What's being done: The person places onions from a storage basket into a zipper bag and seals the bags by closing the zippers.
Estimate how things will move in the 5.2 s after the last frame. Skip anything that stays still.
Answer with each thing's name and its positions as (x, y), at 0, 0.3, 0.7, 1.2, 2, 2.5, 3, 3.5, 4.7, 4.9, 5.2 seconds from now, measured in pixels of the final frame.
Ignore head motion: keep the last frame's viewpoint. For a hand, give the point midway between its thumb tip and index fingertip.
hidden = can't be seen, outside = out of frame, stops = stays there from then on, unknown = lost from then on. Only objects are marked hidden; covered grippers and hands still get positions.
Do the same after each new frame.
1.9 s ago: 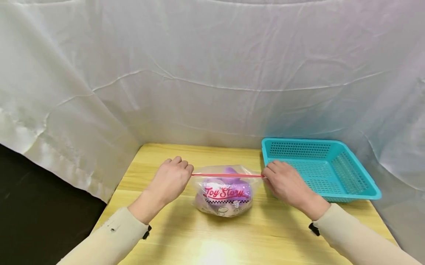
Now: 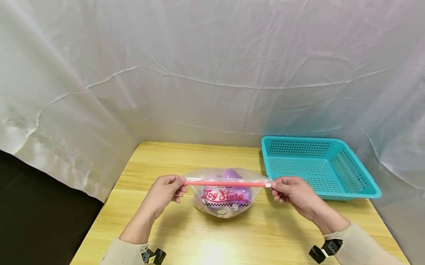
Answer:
left hand: (187, 182) (187, 182) (187, 181) (187, 181) (202, 182) (263, 197) (266, 187) (271, 188) (264, 185) stops

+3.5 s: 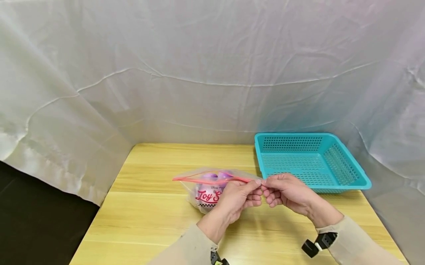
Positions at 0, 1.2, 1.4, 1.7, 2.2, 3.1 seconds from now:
left hand: (263, 184) (257, 182) (256, 182) (254, 182) (251, 181) unknown

